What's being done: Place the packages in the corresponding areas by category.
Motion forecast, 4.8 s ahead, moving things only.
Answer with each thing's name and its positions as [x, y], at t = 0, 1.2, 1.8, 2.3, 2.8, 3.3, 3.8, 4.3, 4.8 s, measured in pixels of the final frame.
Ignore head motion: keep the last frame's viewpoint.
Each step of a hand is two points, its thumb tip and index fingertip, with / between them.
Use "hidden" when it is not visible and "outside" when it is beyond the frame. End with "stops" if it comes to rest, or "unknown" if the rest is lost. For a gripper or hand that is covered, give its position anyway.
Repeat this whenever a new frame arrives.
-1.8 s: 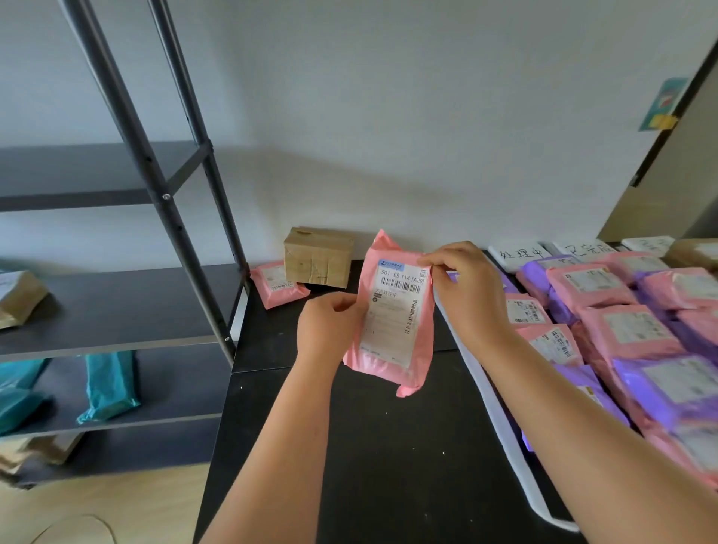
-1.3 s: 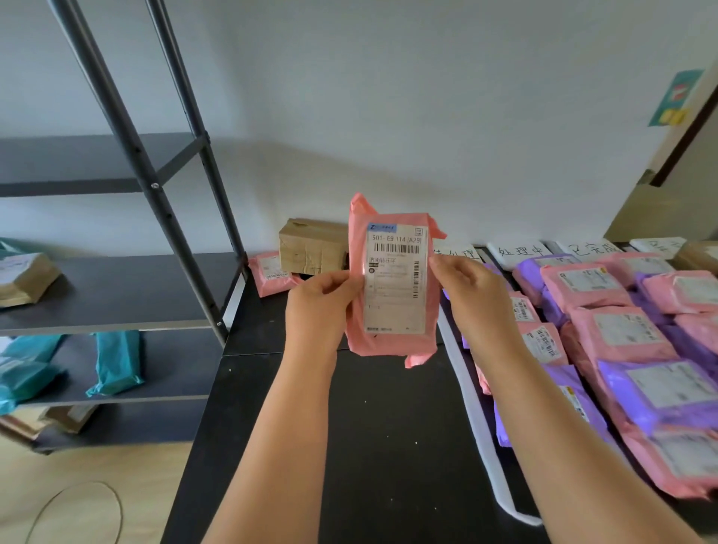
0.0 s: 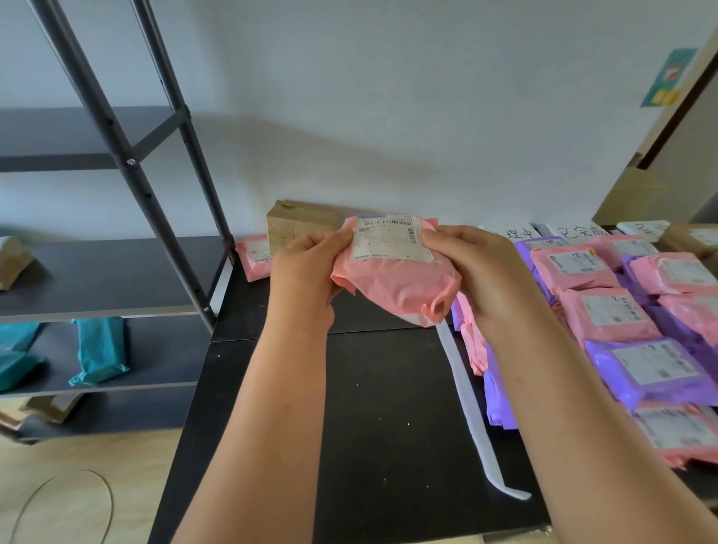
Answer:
pink mailer package with blue-logo label: [394, 265] [402, 274] [393, 291] [409, 312] [468, 317] [492, 318] [501, 332] [500, 333] [479, 296]
left hand: [355, 232]/[351, 247] [361, 204]/[365, 207] [369, 221]/[379, 225] [399, 248]/[409, 245] [413, 309]/[398, 297] [465, 299]/[465, 303] [499, 312]/[507, 325] [498, 306]/[497, 317] [477, 274]/[471, 279]
right hand: [423, 237]/[419, 238] [437, 222]/[436, 230] [452, 225]/[464, 200] [441, 284]/[439, 270] [539, 329]/[543, 323] [577, 310]/[572, 309] [576, 317]/[574, 316] [565, 322]/[563, 315] [531, 282]/[531, 276]

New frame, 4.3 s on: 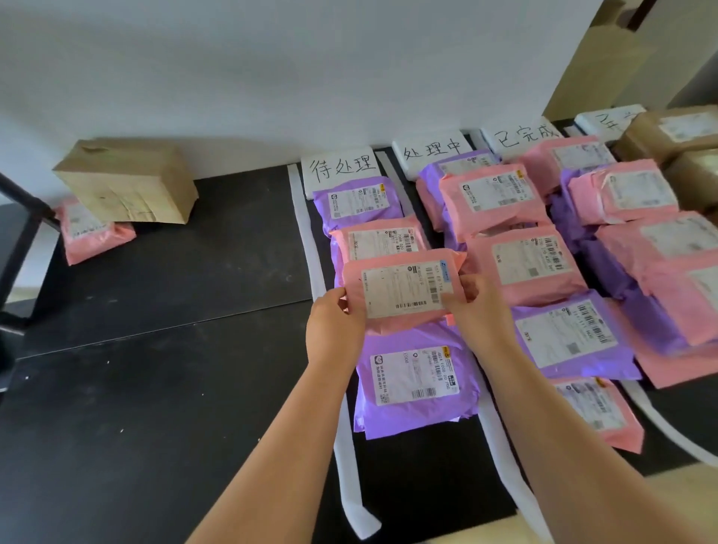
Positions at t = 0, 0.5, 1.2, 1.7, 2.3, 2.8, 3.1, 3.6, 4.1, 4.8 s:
pink mailer package with blue-logo label: [404, 289] [387, 238] [387, 245] [381, 241] [403, 236] stops
brown cardboard box with handwritten label: [128, 181] [128, 181] [128, 181] [128, 181] [128, 181] [128, 181] [130, 181] [141, 193] [130, 237] [165, 372]
left hand: [352, 288]/[357, 299] [343, 233]/[342, 237] [351, 247]/[350, 247] [319, 258]/[301, 233] [88, 246]/[79, 221] [38, 204]/[40, 188] [54, 187]/[34, 169] [62, 193]/[55, 173] [10, 250]/outside [49, 405]/[42, 381]
right hand: [448, 296]/[450, 284] [421, 233]/[427, 222] [425, 241]/[429, 237] [395, 231]/[400, 214] [172, 228]/[187, 204] [110, 196]/[136, 176] [145, 187]/[169, 169] [154, 188]/[164, 182] [123, 228]/[153, 196] [169, 369]/[196, 333]

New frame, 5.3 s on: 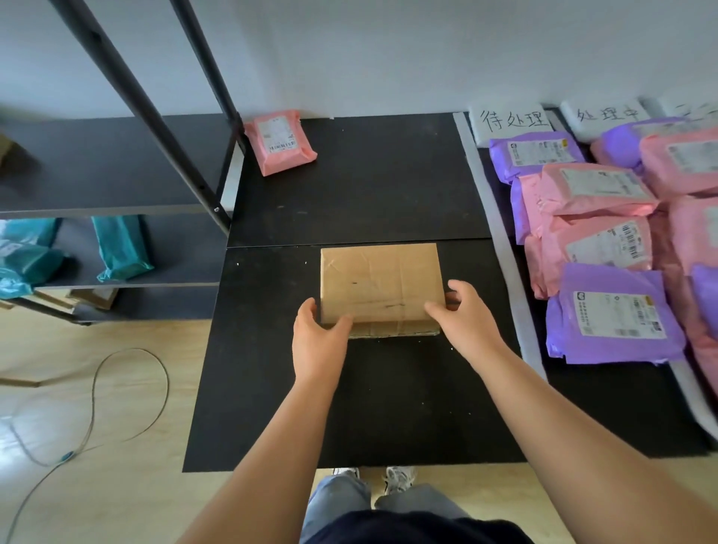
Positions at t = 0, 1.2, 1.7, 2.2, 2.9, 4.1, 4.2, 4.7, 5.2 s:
brown cardboard box with handwritten label: [380, 289] [381, 298] [381, 297] [382, 319] [391, 316] [402, 259] [409, 241] [441, 154] [404, 95]
left hand: [345, 316]/[311, 297] [336, 328]/[314, 297] [327, 315]/[313, 304] [320, 316]/[310, 315] [349, 312]/[334, 286] [371, 241]/[335, 241] [382, 224]/[339, 222] [387, 129]/[338, 136] [300, 71]/[251, 29]
right hand: [426, 302]/[450, 277] [430, 297]/[446, 282] [434, 316]/[443, 290] [424, 303]/[436, 266] [416, 329]/[436, 320] [433, 252]/[437, 253] [444, 237]/[449, 235] [531, 122]/[527, 98] [461, 88]/[501, 25]

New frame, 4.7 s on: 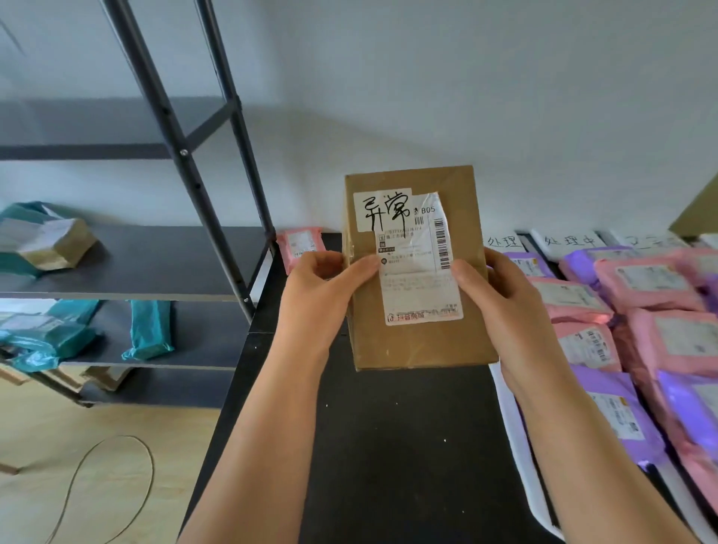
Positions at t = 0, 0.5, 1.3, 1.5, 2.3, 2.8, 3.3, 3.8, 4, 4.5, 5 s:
brown cardboard box with handwritten label: [417, 268] [344, 210] [312, 232] [322, 246] [410, 318] outside outside outside outside outside outside
left hand: [376, 255]/[348, 255] [329, 228]/[305, 204] [306, 199]/[304, 221] [312, 212]/[311, 234] [389, 274]/[389, 270] [626, 382]/[608, 369] outside outside outside outside outside
right hand: [458, 256]/[461, 241] [414, 239]/[435, 210] [412, 227]/[429, 229] [417, 232]/[428, 236] [468, 314]/[487, 313] outside outside outside outside outside outside

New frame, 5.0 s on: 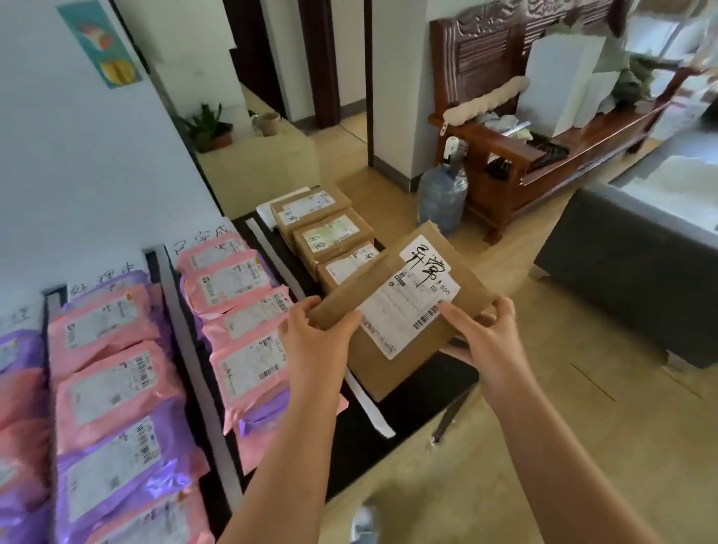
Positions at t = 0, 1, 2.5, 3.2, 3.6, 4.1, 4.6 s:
brown cardboard box with handwritten label: [402, 310] [357, 219] [296, 294] hidden hidden hidden hidden
left hand: [356, 308]/[318, 293] [328, 249]/[304, 244] outside outside outside outside outside
right hand: [443, 305]/[472, 290] [389, 229]/[396, 230] [49, 504]/[45, 453] outside outside outside outside

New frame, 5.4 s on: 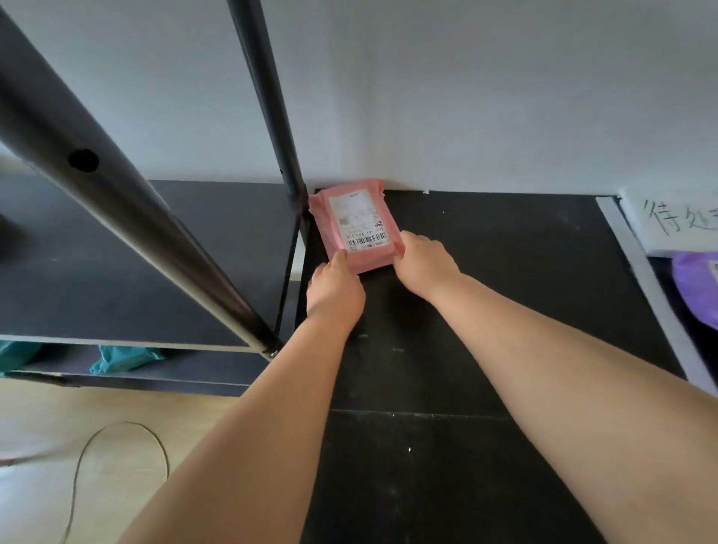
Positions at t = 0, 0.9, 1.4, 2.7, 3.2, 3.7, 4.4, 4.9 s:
small pink mailer package: [358, 225] [432, 388] outside outside outside outside hidden hidden
left hand: [348, 277]/[342, 249] [401, 416]/[413, 382] outside/[476, 506] outside outside unknown
right hand: [396, 258]/[399, 252] [515, 398]/[490, 397] [588, 530]/[562, 527] outside outside unknown

